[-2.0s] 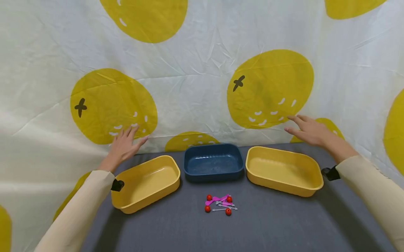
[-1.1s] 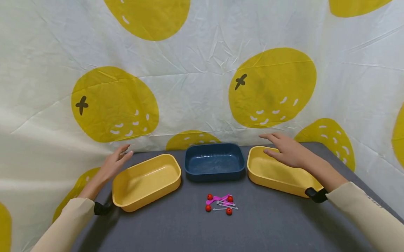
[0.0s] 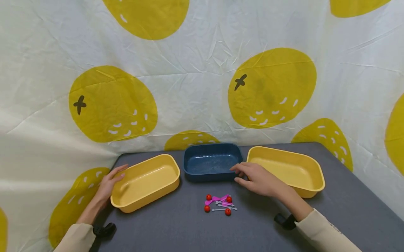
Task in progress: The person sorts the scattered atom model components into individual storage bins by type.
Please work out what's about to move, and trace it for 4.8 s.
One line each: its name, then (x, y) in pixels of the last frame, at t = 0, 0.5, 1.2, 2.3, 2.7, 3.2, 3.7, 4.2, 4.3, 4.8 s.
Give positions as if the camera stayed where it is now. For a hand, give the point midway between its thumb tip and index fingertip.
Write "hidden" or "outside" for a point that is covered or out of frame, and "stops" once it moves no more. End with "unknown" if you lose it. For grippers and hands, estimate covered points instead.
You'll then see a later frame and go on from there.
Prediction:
thin gray plastic bond stick: (229, 207) (229, 207) (229, 207) (228, 207) (228, 209) (231, 206) (225, 198) (224, 190) (224, 189) (222, 184)
right hand: (237, 177) (232, 188) (236, 201) (240, 209) (240, 209) (240, 202) (239, 194) (236, 189) (236, 187) (233, 181)

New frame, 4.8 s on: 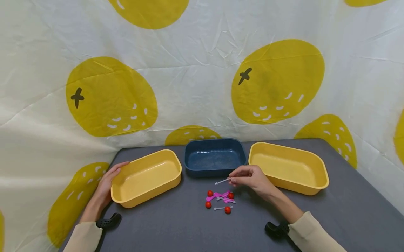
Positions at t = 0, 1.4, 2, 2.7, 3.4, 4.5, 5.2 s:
thin gray plastic bond stick: (223, 181) (194, 165) (178, 161) (159, 163) (148, 165) (144, 170) (149, 176)
right hand: (235, 178) (204, 162) (188, 157) (169, 157) (156, 161) (151, 165) (156, 173)

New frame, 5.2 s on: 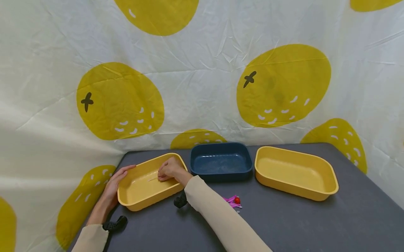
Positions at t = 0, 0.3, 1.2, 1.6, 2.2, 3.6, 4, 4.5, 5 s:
right hand: (161, 175) (163, 177) (163, 175) (162, 175) (160, 169) (195, 172) (218, 181) (239, 197) (248, 206)

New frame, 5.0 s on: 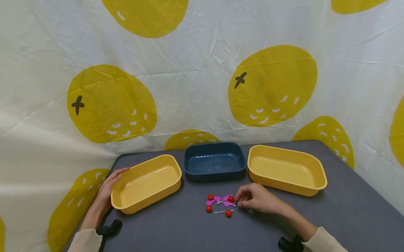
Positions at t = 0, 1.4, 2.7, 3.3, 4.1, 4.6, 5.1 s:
thin gray plastic bond stick: (227, 204) (226, 204) (227, 202) (226, 201) (225, 192) (222, 187) (218, 182)
right hand: (240, 205) (239, 206) (238, 200) (238, 197) (237, 195) (234, 190) (230, 185)

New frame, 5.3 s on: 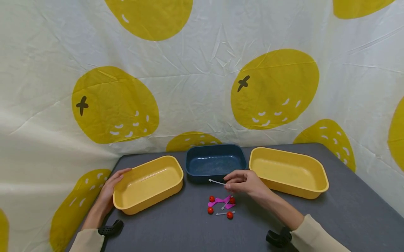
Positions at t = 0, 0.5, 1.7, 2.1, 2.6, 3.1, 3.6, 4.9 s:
thin gray plastic bond stick: (217, 182) (208, 177) (174, 167) (166, 167) (158, 168) (153, 170) (147, 175) (150, 183)
right hand: (229, 184) (220, 180) (186, 168) (177, 167) (169, 169) (164, 171) (157, 174) (160, 179)

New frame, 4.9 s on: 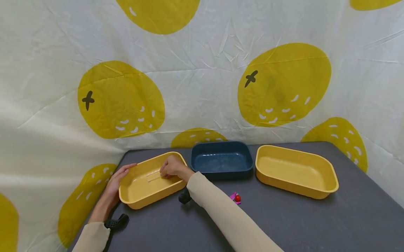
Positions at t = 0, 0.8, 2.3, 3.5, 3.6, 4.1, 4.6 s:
right hand: (164, 176) (164, 174) (158, 170) (189, 177) (194, 177) (218, 184) (236, 189)

